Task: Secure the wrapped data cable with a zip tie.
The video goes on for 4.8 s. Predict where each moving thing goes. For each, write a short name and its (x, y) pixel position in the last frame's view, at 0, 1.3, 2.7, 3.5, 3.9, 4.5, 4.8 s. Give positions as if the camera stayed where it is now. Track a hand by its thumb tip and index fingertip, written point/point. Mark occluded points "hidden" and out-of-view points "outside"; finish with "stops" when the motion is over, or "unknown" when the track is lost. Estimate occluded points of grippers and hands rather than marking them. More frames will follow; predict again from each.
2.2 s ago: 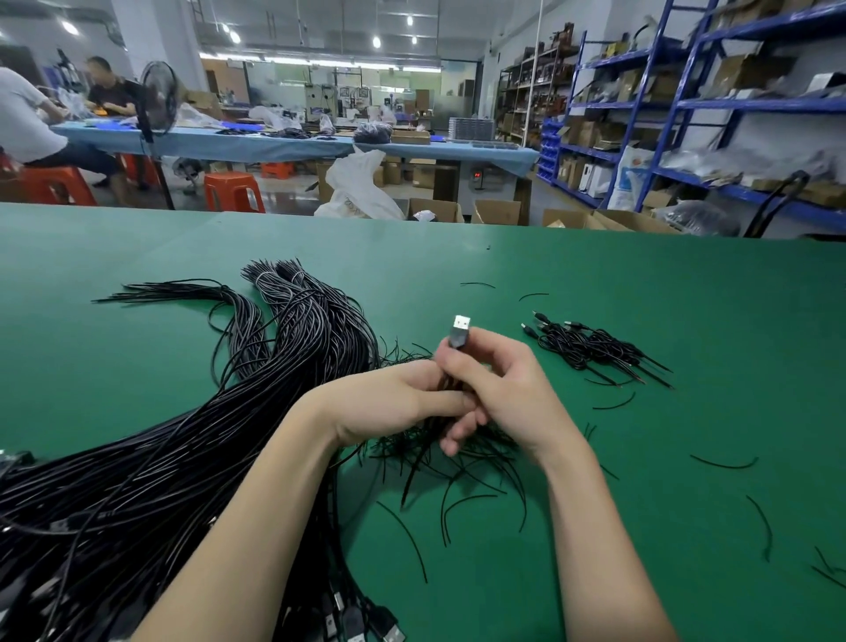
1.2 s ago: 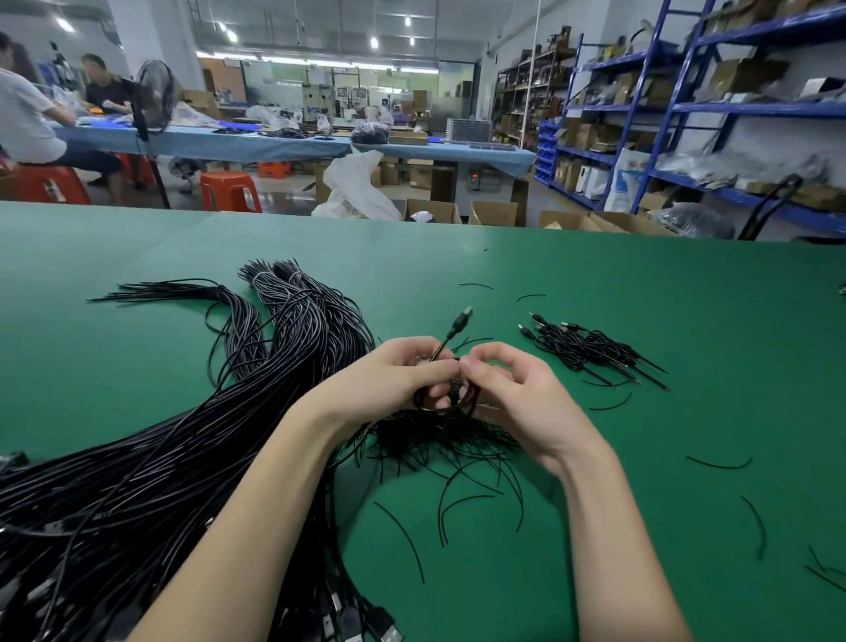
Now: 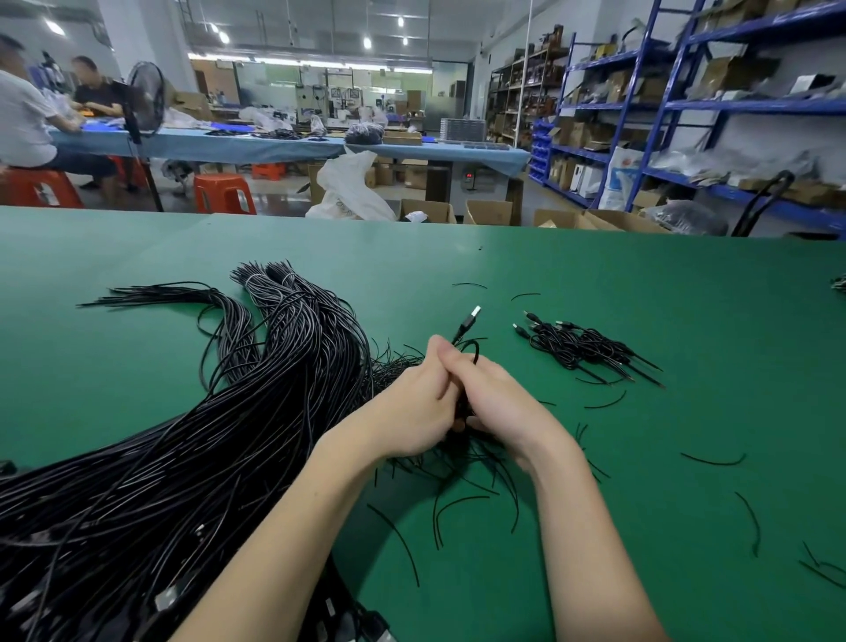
black USB data cable: (464, 377) (461, 377) (417, 341) (447, 344) (452, 340) stops
black twist tie: hidden hidden (479, 381) (433, 338) (435, 335) (438, 336) (444, 340)
left hand: (456, 372)/(458, 373) (457, 363)/(462, 398) (412, 346)/(424, 361) (438, 349)/(434, 376) (441, 345)/(442, 377) (441, 348)/(459, 357) (444, 342)/(439, 361)
right hand: (436, 337)/(429, 378) (439, 336)/(459, 380) (483, 380)/(485, 385) (445, 362)/(454, 361) (442, 351)/(446, 354) (453, 355)/(448, 361) (450, 353)/(449, 363)

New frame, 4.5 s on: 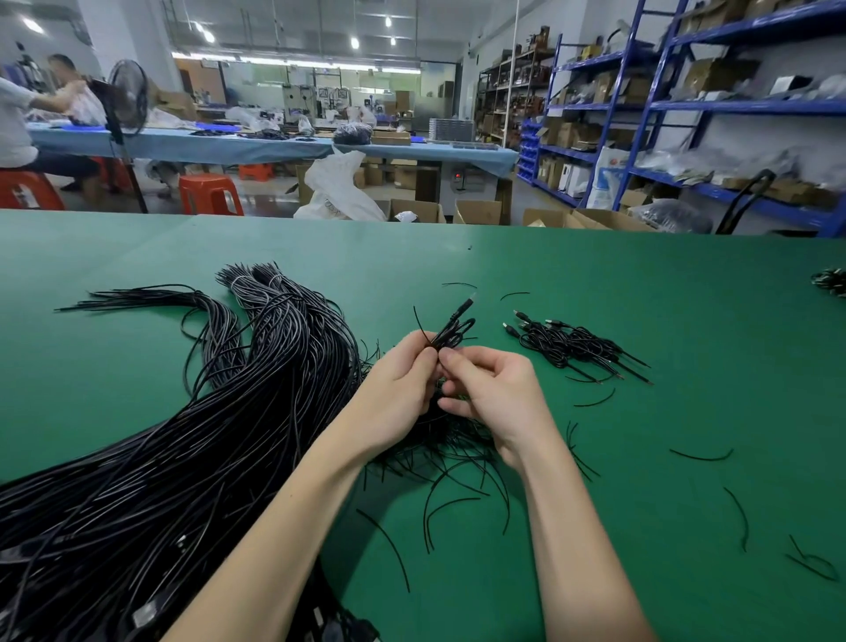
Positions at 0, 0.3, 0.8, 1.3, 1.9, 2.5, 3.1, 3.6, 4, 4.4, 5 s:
black USB data cable: (444, 340) (446, 341) (437, 342) (458, 380) (434, 374) (438, 346) (435, 356) (441, 359) (439, 356) (429, 353) (431, 354)
black twist tie: (427, 336) (433, 340) (430, 349) (450, 383) (450, 362) (448, 345) (439, 354) (446, 361) (445, 362) (434, 360) (438, 357)
left hand: (430, 348)/(448, 357) (433, 342)/(428, 362) (429, 336)/(411, 355) (448, 374)/(433, 383) (448, 372)/(439, 362) (444, 351)/(448, 342) (437, 351)/(441, 347) (449, 360)/(452, 364) (450, 358)/(449, 353) (439, 357)/(440, 355) (441, 359)/(444, 357)
right hand: (442, 355)/(437, 362) (439, 353)/(438, 364) (441, 361)/(429, 369) (451, 386)/(444, 382) (452, 358)/(454, 359) (450, 342)/(455, 353) (444, 351)/(446, 353) (453, 361)/(456, 360) (446, 366)/(451, 362) (434, 362)/(438, 360) (439, 360)/(439, 365)

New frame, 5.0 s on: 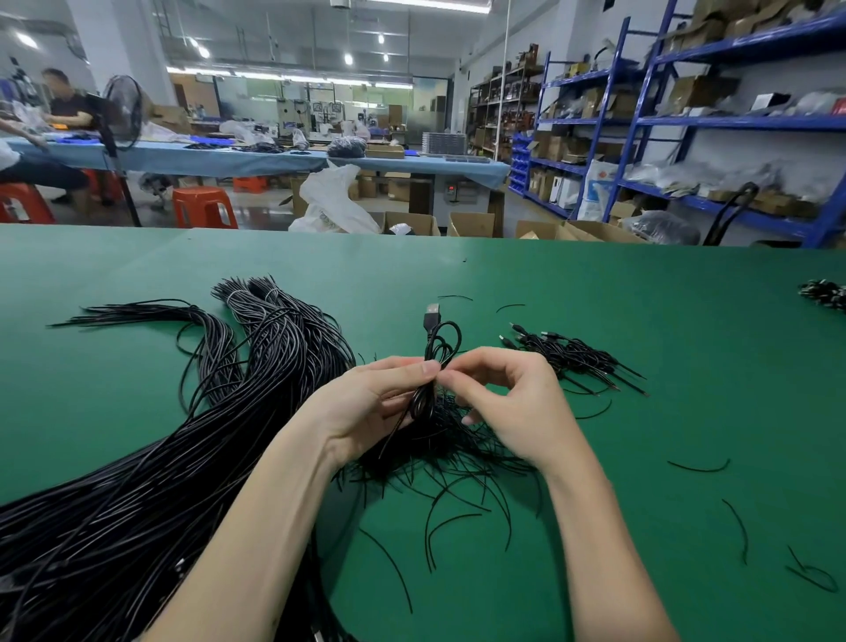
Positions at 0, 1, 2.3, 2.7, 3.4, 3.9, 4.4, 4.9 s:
black USB data cable: (431, 369) (418, 376) (401, 368) (412, 365) (404, 368) (409, 349) (401, 349) (397, 353)
black twist tie: (438, 372) (429, 377) (411, 364) (422, 371) (413, 368) (418, 354) (412, 351) (410, 354)
left hand: (441, 374)/(443, 372) (430, 384)/(428, 384) (413, 372)/(420, 369) (424, 365)/(426, 362) (411, 360)/(419, 368) (417, 345)/(420, 338) (409, 339)/(417, 339) (405, 345)/(415, 351)
right hand: (439, 375)/(439, 380) (433, 383)/(438, 377) (415, 356)/(415, 370) (418, 362)/(417, 375) (411, 377)/(419, 366) (418, 351)/(418, 363) (422, 351)/(413, 364) (408, 362)/(413, 365)

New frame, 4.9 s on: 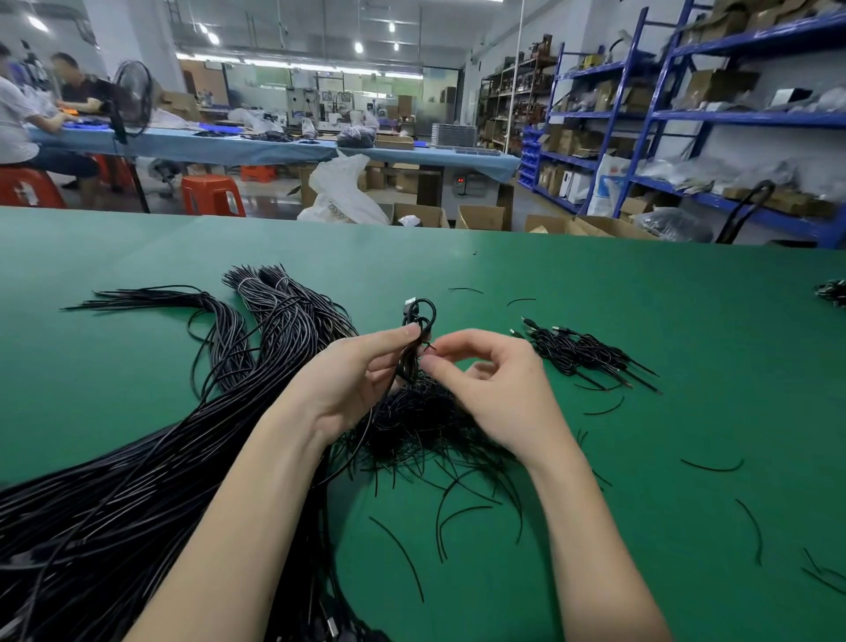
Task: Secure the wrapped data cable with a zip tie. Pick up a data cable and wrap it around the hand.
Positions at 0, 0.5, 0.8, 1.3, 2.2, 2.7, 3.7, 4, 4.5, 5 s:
black USB data cable: (412, 344) (403, 331) (413, 333) (423, 350) (439, 349) (440, 358) (453, 368) (463, 375) (531, 339) (548, 356)
black twist tie: (426, 345) (417, 332) (427, 337) (430, 349) (431, 344) (442, 357) (441, 363) (453, 366) hidden hidden
left hand: (420, 336)/(430, 342) (417, 325)/(426, 323) (427, 327)/(433, 324) (428, 340)/(441, 346) (426, 339)/(436, 345) (433, 352)/(417, 339) (426, 366)/(427, 362) (424, 379)/(429, 368) (435, 396)/(442, 386) (438, 395)/(445, 387)
right hand: (424, 354)/(428, 356) (423, 332)/(425, 340) (423, 341)/(423, 349) (438, 346)/(439, 352) (438, 342)/(437, 351) (452, 352)/(450, 352) (445, 387)/(440, 377) (457, 387)/(460, 375) (529, 348)/(538, 335) (514, 365)/(512, 354)

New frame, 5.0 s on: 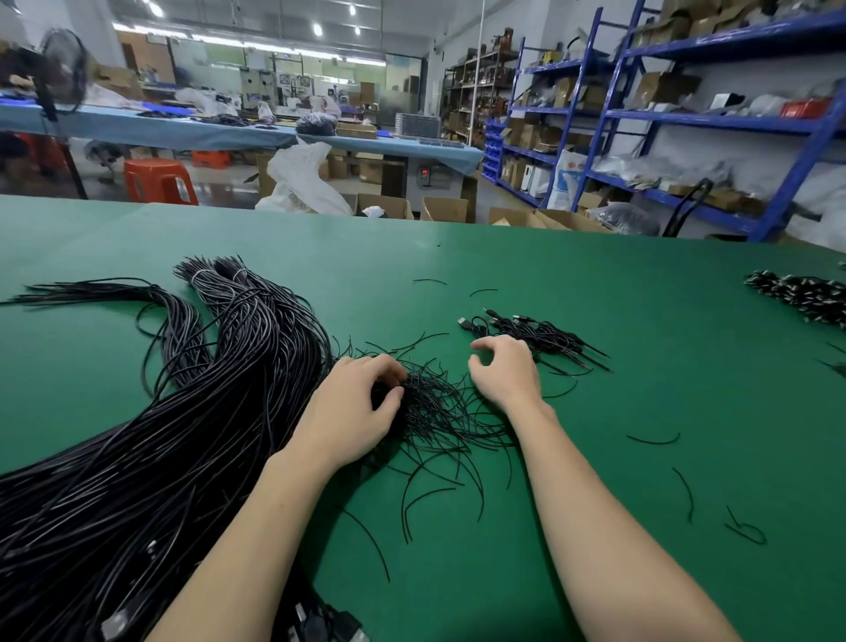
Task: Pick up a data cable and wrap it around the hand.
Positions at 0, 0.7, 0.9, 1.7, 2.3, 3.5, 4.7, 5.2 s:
black USB data cable: hidden hidden hidden hidden (389, 334) (414, 345) (363, 370) (400, 371)
left hand: (400, 385)/(407, 377) (396, 388)/(405, 379) (396, 391)/(404, 382) (316, 391)/(302, 382) (395, 345)/(388, 364) (376, 312)/(354, 302) (357, 275)/(412, 287) (443, 363)/(450, 457)
right hand: (475, 354)/(473, 343) (443, 335)/(437, 330) (414, 367)/(407, 356) (386, 385)/(373, 380) (403, 337)/(382, 350) (418, 370)/(401, 383) (378, 381)/(382, 401) (422, 403)/(415, 407)

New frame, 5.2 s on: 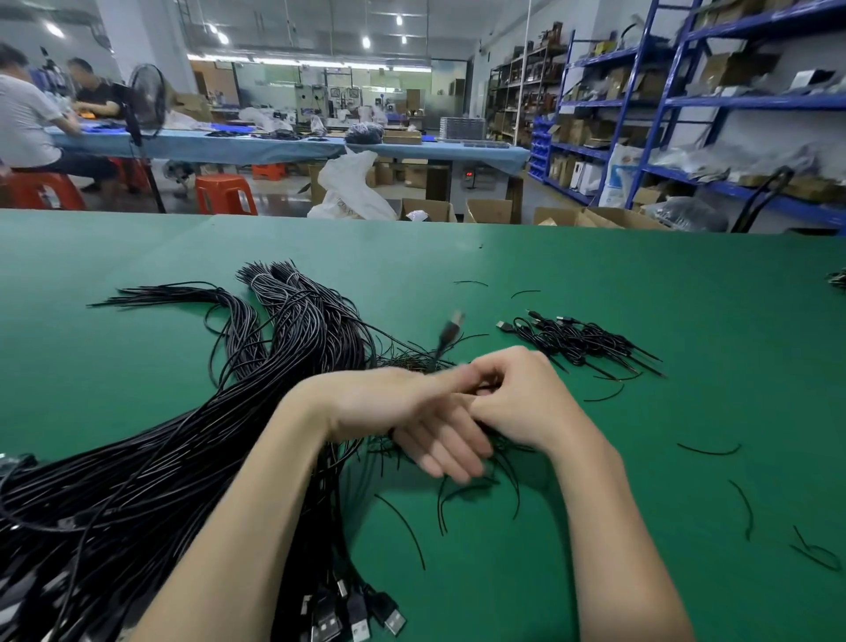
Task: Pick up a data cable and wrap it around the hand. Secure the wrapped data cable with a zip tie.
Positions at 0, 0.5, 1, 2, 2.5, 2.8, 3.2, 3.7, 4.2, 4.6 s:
black USB data cable: (439, 367) (424, 356) (409, 416) (428, 373) (414, 361) (418, 364) (423, 361) (415, 352) (405, 364) (407, 373)
left hand: (480, 360)/(487, 452) (424, 308)/(463, 344) (463, 363)/(472, 451) (451, 319)/(478, 356) (420, 290)/(477, 341) (432, 301)/(480, 338) (445, 311)/(477, 330) (434, 309)/(468, 327) (443, 319)/(490, 358) (450, 348)/(470, 371)
right hand: (460, 398)/(454, 403) (435, 354)/(422, 370) (465, 349)/(501, 381) (463, 342)/(454, 350) (463, 330)/(456, 355) (456, 325)/(453, 360) (472, 316)/(451, 358) (446, 356)/(439, 391) (422, 389)/(444, 404) (458, 338)/(441, 347)

